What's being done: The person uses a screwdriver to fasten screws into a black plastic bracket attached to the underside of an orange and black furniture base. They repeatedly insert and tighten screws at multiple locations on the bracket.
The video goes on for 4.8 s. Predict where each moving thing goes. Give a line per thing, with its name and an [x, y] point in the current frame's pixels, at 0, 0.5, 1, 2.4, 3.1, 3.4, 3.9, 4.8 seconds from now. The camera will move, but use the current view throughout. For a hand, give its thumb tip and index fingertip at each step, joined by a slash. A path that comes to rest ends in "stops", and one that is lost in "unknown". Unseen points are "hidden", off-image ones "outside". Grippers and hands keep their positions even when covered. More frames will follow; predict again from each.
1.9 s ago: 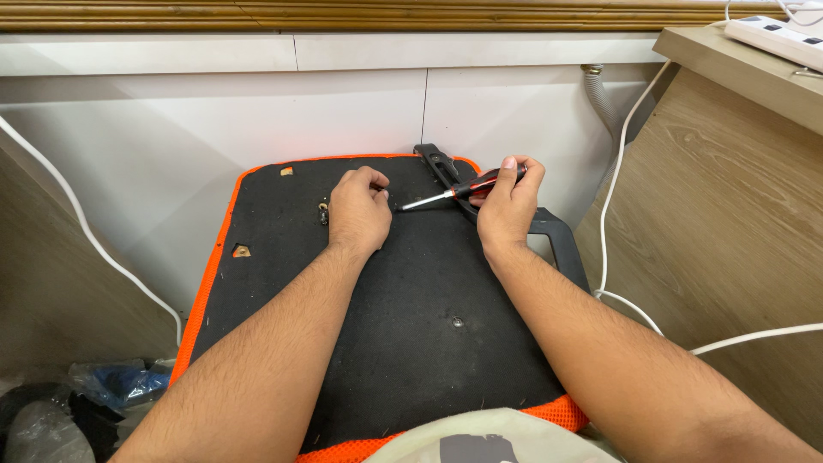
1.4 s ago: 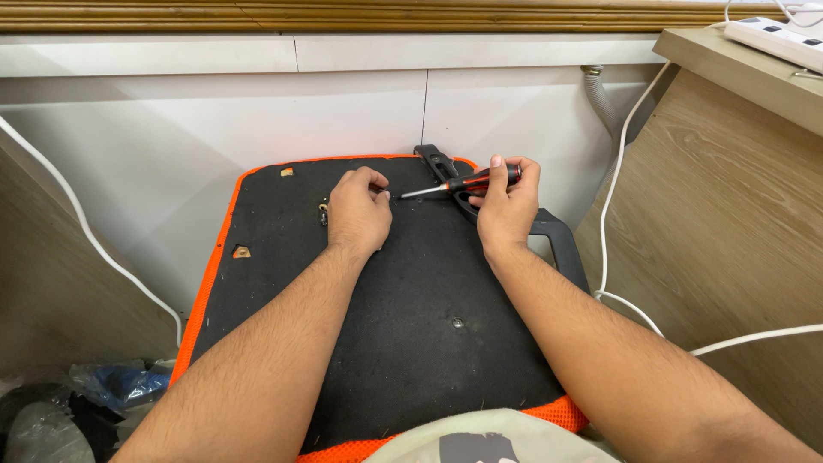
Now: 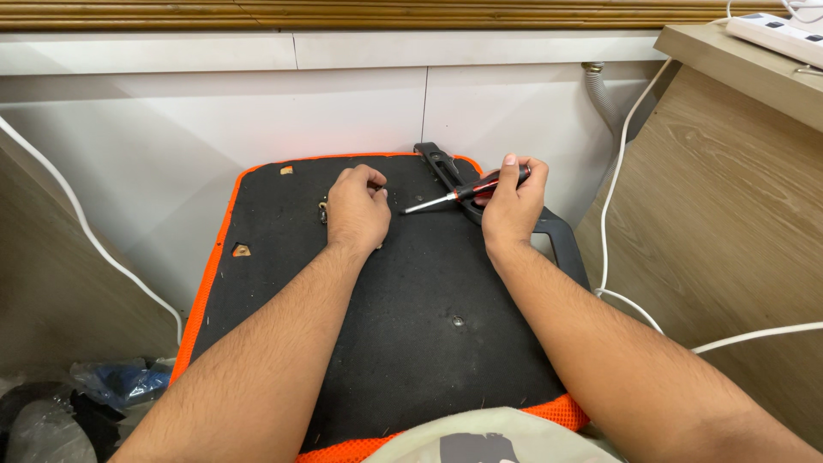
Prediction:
red and black screwdriver: [469, 190] [474, 177] [473, 180] [418, 206] stops
left hand: [379, 193]/[381, 185] [383, 195]/[385, 186] [383, 195]/[383, 186] [398, 210]/[387, 184] [395, 209]/[381, 190] [395, 209]/[381, 189] [407, 212]/[378, 184] [407, 210]/[377, 180]
right hand: [512, 156]/[509, 163] [515, 154]/[517, 159] [507, 153]/[514, 158] [430, 216]/[432, 208] [430, 213]/[432, 210] [431, 210]/[434, 209] [429, 209]/[433, 209] [425, 216]/[430, 212]

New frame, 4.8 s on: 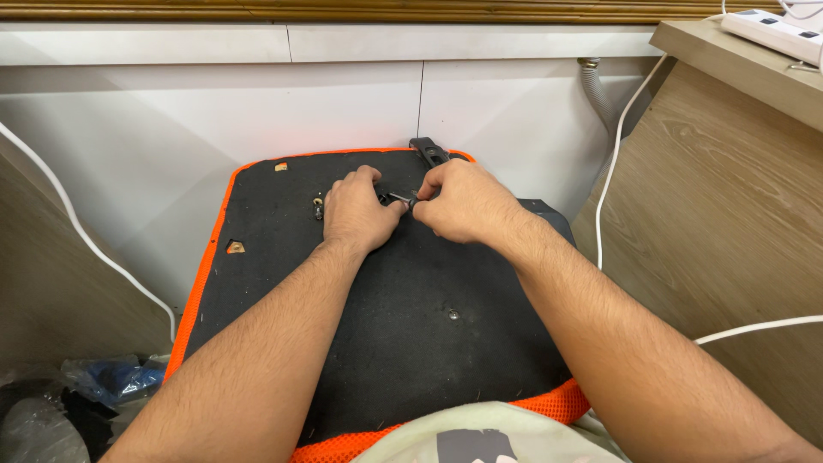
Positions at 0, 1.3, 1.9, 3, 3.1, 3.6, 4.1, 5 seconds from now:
red and black screwdriver: [414, 202] [415, 200] [434, 173] [446, 144] [448, 142] [438, 135] [450, 142] [427, 127]
left hand: [404, 206]/[374, 176] [405, 207]/[376, 177] [378, 201]/[379, 179] [379, 193]/[384, 180] stops
right hand: [422, 212]/[427, 208] [426, 208]/[429, 209] [431, 186]/[444, 172] [443, 132]/[464, 105] [445, 130]/[466, 105] [435, 125]/[453, 83] [421, 159]/[435, 141] [413, 159]/[417, 169]

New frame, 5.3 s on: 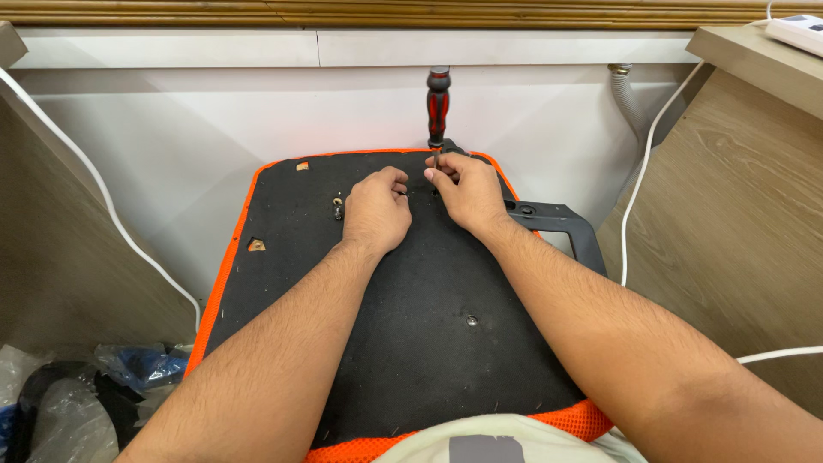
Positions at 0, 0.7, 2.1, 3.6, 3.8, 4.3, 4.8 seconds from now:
red and black screwdriver: [437, 130] [452, 133] [479, 138] [520, 141] [522, 144] [520, 155] [548, 148]
left hand: [400, 196]/[404, 181] [403, 198]/[407, 183] [400, 198]/[404, 183] [389, 200]/[393, 184] [391, 201]/[395, 184] [424, 196]/[426, 187] [501, 196]/[494, 191]
right hand: [429, 172]/[431, 167] [436, 170]/[441, 169] [449, 167]/[454, 166] [501, 179]/[501, 183] [501, 185]/[503, 185] [498, 199]/[514, 199] [511, 184]/[517, 183]

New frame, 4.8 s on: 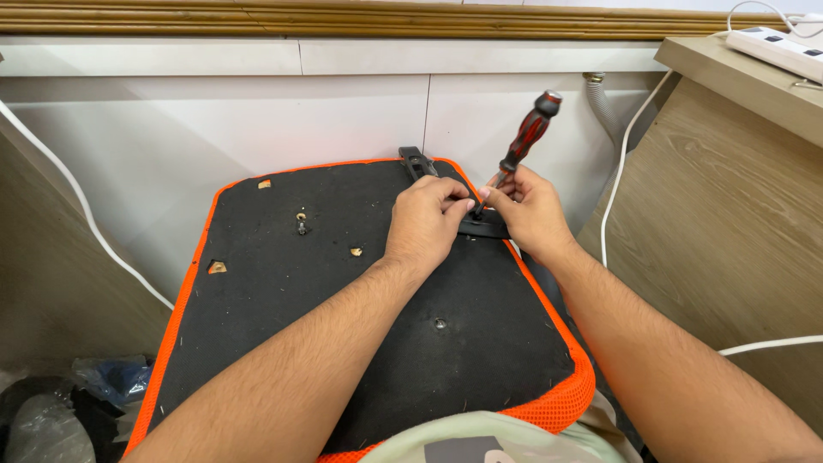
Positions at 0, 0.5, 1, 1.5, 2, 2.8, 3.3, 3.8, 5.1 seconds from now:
red and black screwdriver: [516, 154] [534, 156] [538, 161] [538, 161] [542, 164] [511, 150] [500, 149] [478, 150] [493, 149]
left hand: [471, 202]/[464, 197] [481, 209]/[473, 213] [469, 211]/[474, 206] [473, 214]/[472, 215] [468, 235]/[472, 215] [468, 236]/[460, 207] [468, 234]/[451, 208] [468, 231]/[453, 205] [469, 239]/[456, 199]
right hand: [482, 190]/[488, 189] [495, 182]/[500, 184] [498, 187]/[503, 188] [496, 188]/[502, 190] [498, 183]/[501, 183] [481, 185]/[490, 184] [476, 190]/[483, 189] [462, 194]/[473, 194] [471, 206]/[476, 204]

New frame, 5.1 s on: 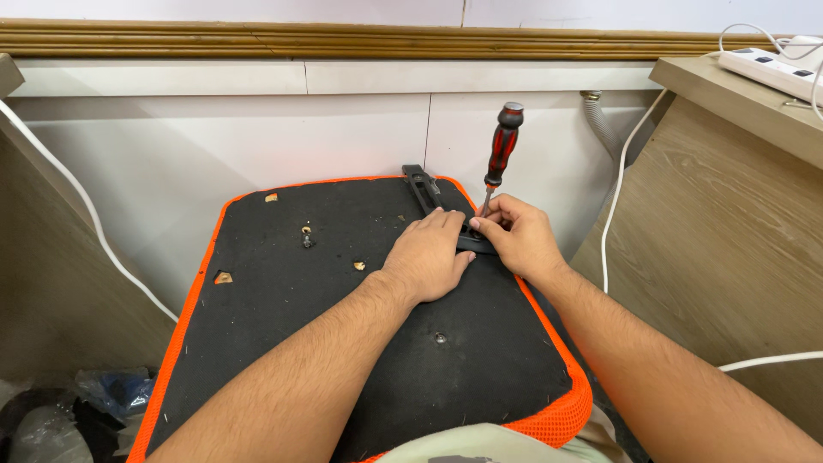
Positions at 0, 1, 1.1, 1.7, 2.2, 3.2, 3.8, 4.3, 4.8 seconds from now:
left hand: [472, 255]/[459, 216] [477, 265]/[482, 205] [478, 266]/[485, 205] [482, 266]/[482, 209] [483, 268]/[482, 220] [483, 278]/[469, 227] stops
right hand: [474, 223]/[479, 220] [479, 220]/[480, 218] [481, 220]/[478, 220] [497, 212]/[482, 210] [489, 128]/[479, 129] [489, 107]/[505, 114] [508, 105]/[488, 101] [518, 103]/[488, 113] [516, 96]/[501, 115]

